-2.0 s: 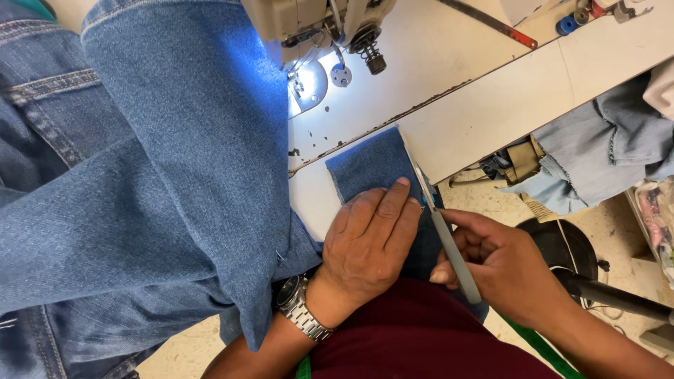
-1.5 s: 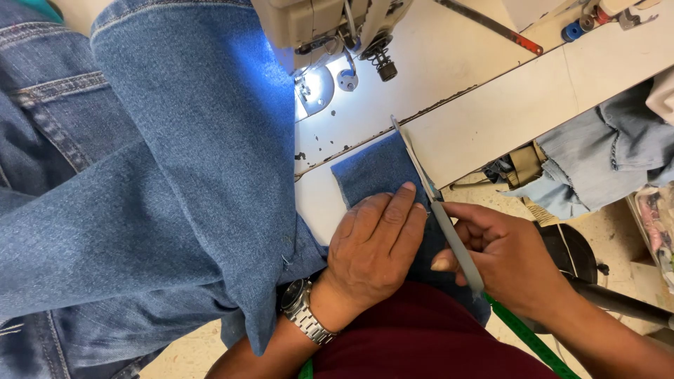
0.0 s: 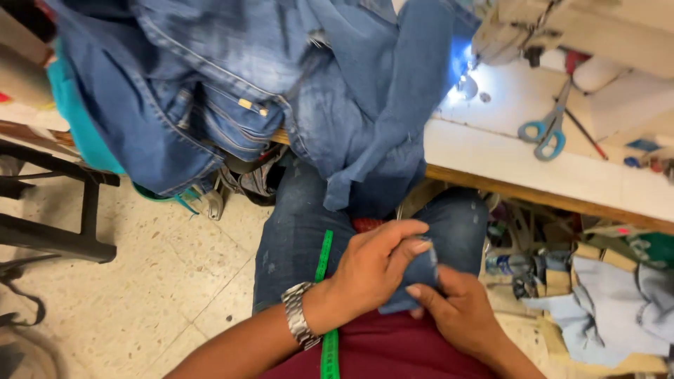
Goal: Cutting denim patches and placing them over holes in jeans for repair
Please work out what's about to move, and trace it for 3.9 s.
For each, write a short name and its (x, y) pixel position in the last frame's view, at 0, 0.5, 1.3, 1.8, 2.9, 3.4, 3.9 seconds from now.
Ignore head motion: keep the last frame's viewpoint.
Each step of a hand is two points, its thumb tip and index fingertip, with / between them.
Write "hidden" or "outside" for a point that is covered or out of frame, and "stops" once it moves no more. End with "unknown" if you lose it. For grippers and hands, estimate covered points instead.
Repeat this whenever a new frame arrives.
small denim patch: (414, 278) (335, 228) (353, 176) (399, 185) outside outside outside
cut-off denim leg: (405, 89) (405, 89) (484, 128) (509, 244) hidden hidden (426, 240)
left hand: (419, 245)/(421, 225) (330, 222)/(333, 200) (348, 169)/(347, 169) (401, 173)/(401, 181) outside outside outside
right hand: (413, 287)/(420, 279) (355, 232)/(352, 226) (584, 108)/(559, 130) (589, 222)/(581, 201) unknown

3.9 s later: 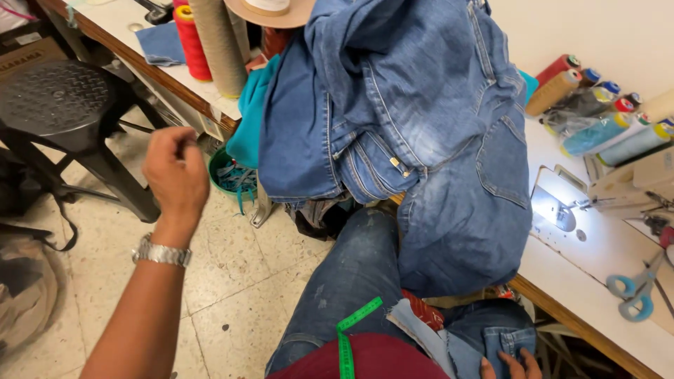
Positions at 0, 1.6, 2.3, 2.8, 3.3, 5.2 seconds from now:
cut-off denim leg: (474, 337) (475, 355) (487, 353) (495, 351) stops
blue jeans with elastic cuffs: (448, 147) (455, 179) (535, 305) (460, 302) (390, 299) (93, 255)
blue jeans with leather label: (316, 132) (316, 132) (316, 132) (316, 132) (316, 132) (496, 342)
left hand: (186, 144)/(194, 137) (471, 112)/(435, 70) outside outside (314, 375)/(313, 347) (167, 191)/(200, 118)
right hand: (484, 362)/(498, 353) (496, 360)/(514, 351) outside unknown

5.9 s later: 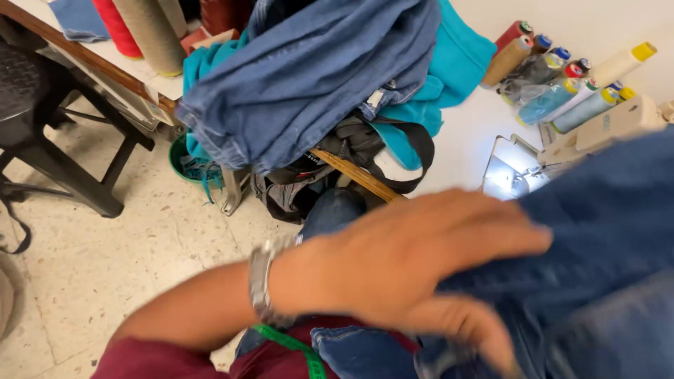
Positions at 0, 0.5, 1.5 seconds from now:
blue jeans with leather label: (416, 191) (395, 111) (448, 88)
left hand: (493, 334)/(543, 220) (343, 168)/(310, 125) (387, 34)/outside

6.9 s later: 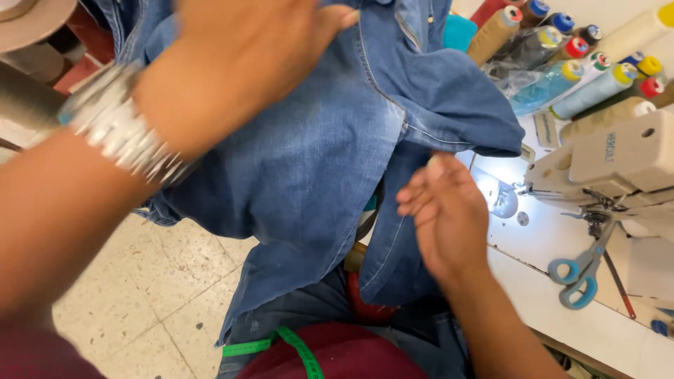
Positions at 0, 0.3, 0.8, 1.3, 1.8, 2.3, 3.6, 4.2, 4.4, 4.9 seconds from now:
blue jeans with leather label: (326, 147) (317, 132) (319, 122) (316, 122) (300, 115) (292, 103) (311, 130) stops
left hand: (352, 11)/(300, 44) (239, 94)/(146, 42) outside/(131, 47) (153, 4)/(133, 6) (362, 149)/(365, 141) (356, 157)/(351, 168) (422, 219)/(415, 237) (311, 198)/(332, 172) (317, 211)/(334, 172) (357, 322)/(360, 307)
right hand: (431, 164)/(429, 164) (366, 196)/(348, 205) (357, 183)/(362, 195) (357, 237)/(363, 237) (445, 130)/(447, 116) (450, 89)/(456, 86) (461, 77)/(474, 60) (406, 189)/(414, 169) (429, 194)/(438, 178) (511, 368)/(519, 365)

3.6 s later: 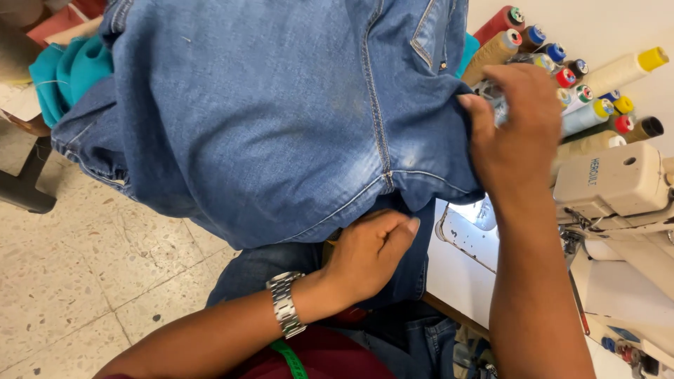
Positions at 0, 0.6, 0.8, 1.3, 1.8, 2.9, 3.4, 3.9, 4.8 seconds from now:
cut-off denim leg: (416, 345) (416, 345) (416, 345) (416, 345) outside outside outside outside outside
blue jeans with leather label: (300, 126) (270, 221) stops
left hand: (414, 229)/(405, 246) (306, 196)/(330, 172) (309, 210)/(332, 171) (332, 327)/(336, 311) (346, 353)/(348, 336) (339, 347)/(324, 356) (357, 344)/(360, 309) outside (256, 335)/(264, 312)
right hand: (467, 94)/(482, 79) (399, 197)/(410, 178) (422, 205)/(432, 190) outside/(485, 378) outside outside/(465, 367) outside outside outside

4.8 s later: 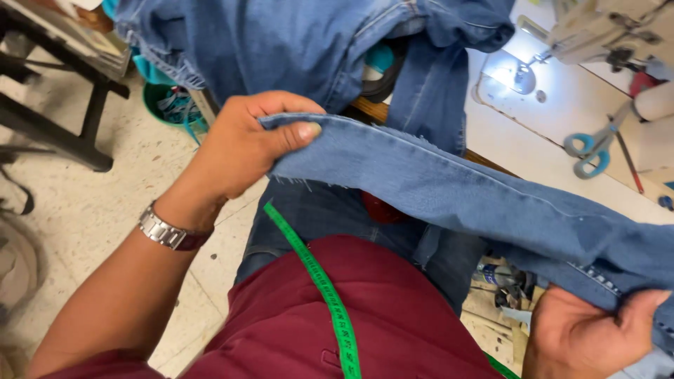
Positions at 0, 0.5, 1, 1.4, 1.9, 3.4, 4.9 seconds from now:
cut-off denim leg: (495, 205) (439, 188) (420, 173) (368, 165) (375, 193) (312, 176) (318, 167)
left hand: (319, 133)/(323, 121) (212, 82)/(218, 65) (250, 177)/(307, 188) (232, 171)/(244, 161) (253, 189)/(240, 197) (256, 188)/(258, 189) (291, 219)/(287, 207)
right hand: (665, 294)/(664, 238) (647, 220)/(644, 163) (567, 126)/(545, 60) (495, 142)/(500, 116) (468, 185)/(482, 173) (327, 185)/(313, 171) unknown

